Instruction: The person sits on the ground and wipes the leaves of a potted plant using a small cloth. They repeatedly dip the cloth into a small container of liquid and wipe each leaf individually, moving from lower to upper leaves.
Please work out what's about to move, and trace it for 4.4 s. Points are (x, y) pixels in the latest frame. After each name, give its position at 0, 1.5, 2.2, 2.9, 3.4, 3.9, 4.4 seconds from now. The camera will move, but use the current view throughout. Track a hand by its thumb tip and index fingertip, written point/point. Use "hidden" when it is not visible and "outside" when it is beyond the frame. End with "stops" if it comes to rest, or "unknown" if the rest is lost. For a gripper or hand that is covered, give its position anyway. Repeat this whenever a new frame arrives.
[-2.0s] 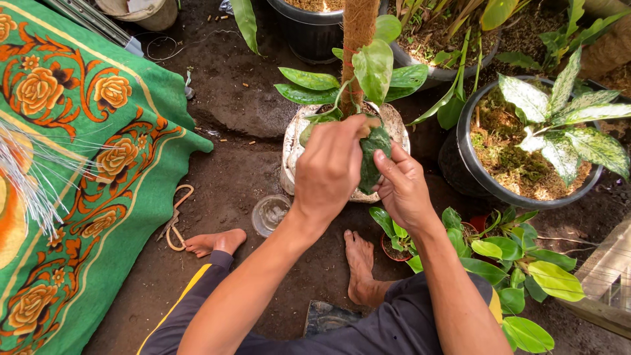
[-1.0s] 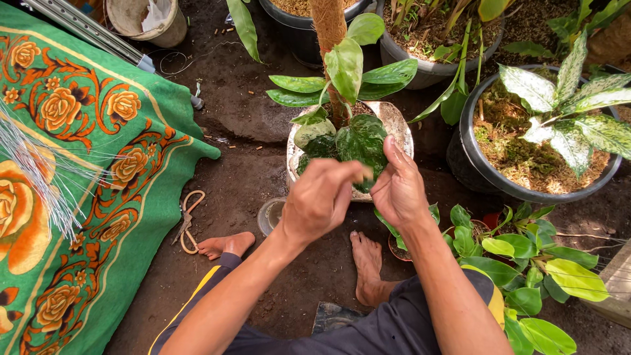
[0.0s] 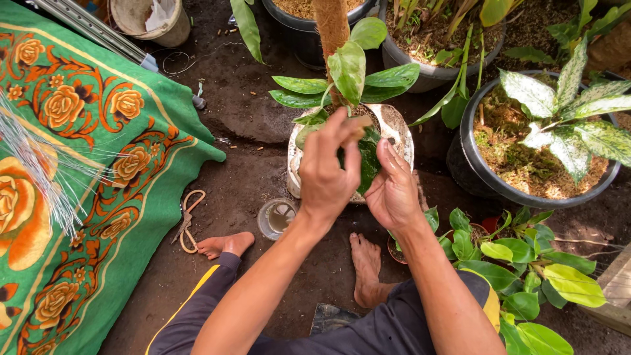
small tan cloth: (359, 123) hidden (357, 156) (379, 141) (315, 194) hidden hidden
left hand: (350, 138)/(342, 113) (345, 144)/(359, 127) (343, 159)/(354, 143) (366, 146)/(372, 115) (306, 199)/(310, 179) (286, 212)/(288, 209) (278, 206)/(280, 198)
right hand: (387, 146)/(372, 134) (395, 138)/(370, 130) (397, 140)/(376, 134) (399, 148)/(380, 141) (404, 137)/(373, 128) (399, 144)/(367, 133) (395, 145)/(367, 133)

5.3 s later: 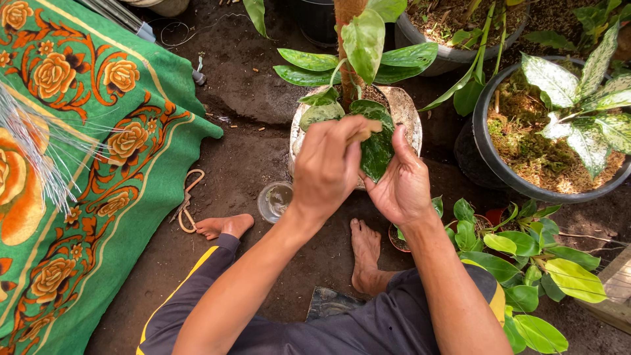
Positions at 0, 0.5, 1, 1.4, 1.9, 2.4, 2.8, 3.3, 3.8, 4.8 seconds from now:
small tan cloth: (369, 129) (366, 144) (347, 140) (366, 112) (381, 106) (373, 164) (379, 190) (329, 176) (339, 166) (361, 144)
left hand: (358, 133)/(359, 118) (353, 150)/(355, 138) (342, 146)/(335, 123) (362, 121)/(349, 92) (373, 122)/(368, 91) (372, 170)/(376, 133) (365, 191)/(376, 164) (324, 183)/(325, 168) (288, 199)/(295, 193) (362, 156)/(354, 143)
right hand: (408, 133)/(384, 120) (411, 124)/(380, 113) (413, 129)/(385, 118) (408, 136)/(383, 123) (412, 131)/(382, 116) (428, 125)/(385, 112) (434, 129)/(377, 117) (422, 133)/(390, 114) (376, 154)/(421, 128) (400, 145)/(414, 99)

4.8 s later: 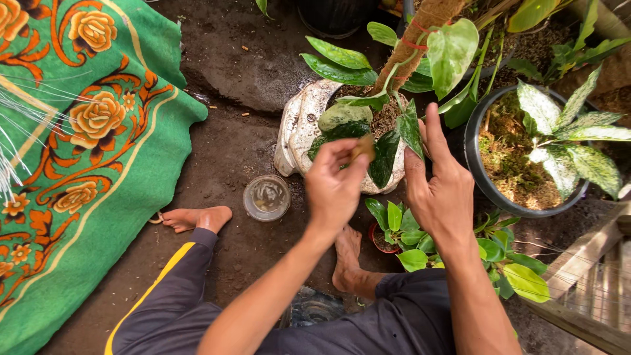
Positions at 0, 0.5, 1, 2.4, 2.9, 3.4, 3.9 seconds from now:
small tan cloth: (364, 148) (423, 124) (421, 125) (435, 141) (418, 123) (432, 124) (417, 128)
green leaf with pale underside: (410, 128) (443, 132) (444, 132) (438, 130) (439, 138) stops
left hand: (363, 160)/(357, 145) (423, 132)/(403, 113) (417, 133)/(399, 111) (431, 144)/(412, 123) (411, 131)/(401, 113) (415, 129)/(417, 111) (405, 133)/(404, 121)
right hand: (411, 155)/(430, 112) (451, 124)/(433, 111) (457, 119)/(430, 116) (461, 120)/(431, 116) (464, 123)/(432, 116) (462, 122)/(428, 116) (467, 120)/(430, 115)

